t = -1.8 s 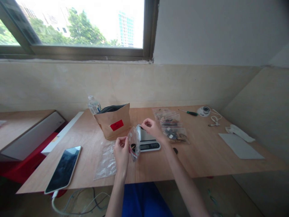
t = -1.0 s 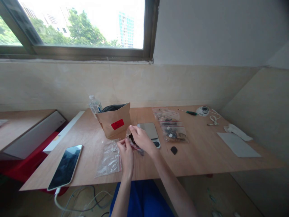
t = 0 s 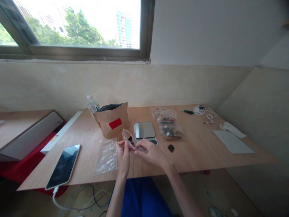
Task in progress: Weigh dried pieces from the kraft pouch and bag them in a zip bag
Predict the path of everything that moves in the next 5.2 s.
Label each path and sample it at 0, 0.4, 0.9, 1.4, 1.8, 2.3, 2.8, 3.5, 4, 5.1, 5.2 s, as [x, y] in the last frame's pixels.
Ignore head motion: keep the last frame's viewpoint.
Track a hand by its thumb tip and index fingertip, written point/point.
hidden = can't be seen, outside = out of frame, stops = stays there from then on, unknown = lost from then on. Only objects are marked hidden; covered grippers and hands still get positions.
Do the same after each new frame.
clear zip bag of dried pieces: [133, 143] [131, 146] [136, 150] [142, 145] [144, 148] [146, 148] [146, 148] [147, 148] [147, 149] stops
left hand: [128, 141]/[126, 143] [128, 146]/[126, 149] [131, 147]/[129, 142] [133, 146]/[134, 146] [133, 143]/[134, 142] [133, 141]/[134, 142] [133, 141]/[133, 141] [134, 142]/[135, 141] [135, 142]/[135, 142] [137, 144]/[137, 143] [137, 144]/[138, 143]
right hand: [136, 151]/[136, 150] [133, 146]/[136, 145] [138, 144]/[137, 147] [151, 146]/[151, 137] [153, 141]/[150, 141] [158, 138]/[155, 139] [159, 138]/[157, 138] [161, 138]/[159, 138] [158, 139]/[157, 139] [155, 141]/[154, 140] [155, 141]/[154, 140]

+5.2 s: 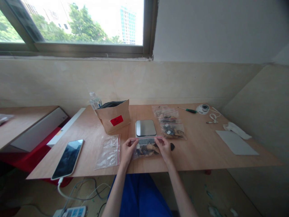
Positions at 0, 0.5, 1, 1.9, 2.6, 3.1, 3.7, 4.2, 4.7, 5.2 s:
clear zip bag of dried pieces: [146, 148] [146, 148] [146, 147] [145, 149] [146, 150] [145, 150] [145, 149] [145, 148] [148, 146] [168, 134]
left hand: [138, 141]/[138, 140] [137, 140]/[137, 139] [137, 140]/[137, 139] [140, 142]/[140, 141] [141, 143]/[141, 142] [142, 143]/[143, 142] [142, 143]/[143, 143] [143, 142]/[143, 142] [142, 140]/[144, 141] [141, 136]/[148, 140]
right hand: [156, 139]/[155, 138] [156, 139]/[154, 139] [155, 139]/[153, 138] [152, 142]/[151, 139] [152, 142]/[151, 141] [150, 143]/[149, 142] [149, 143]/[149, 142] [147, 142]/[146, 143] [152, 140]/[150, 140] [177, 125]/[174, 125]

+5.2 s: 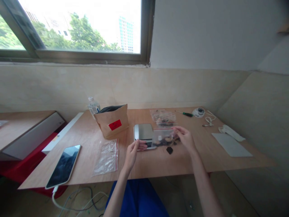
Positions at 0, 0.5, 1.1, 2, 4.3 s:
clear zip bag of dried pieces: [165, 137] [172, 137] stops
kraft pouch with red label: [113, 122] [113, 122] [113, 122] [118, 127] [123, 134]
dark flat dried piece: [170, 150] [170, 150] [170, 150] [146, 128] [146, 128]
left hand: [139, 140]/[147, 143] [135, 140]/[140, 145] [107, 106]/[105, 100] [114, 122]/[115, 122] [120, 138]/[122, 134]
right hand: [174, 128]/[171, 128] [179, 134]/[180, 130] [171, 142]/[170, 139] [147, 131]/[146, 131] unknown

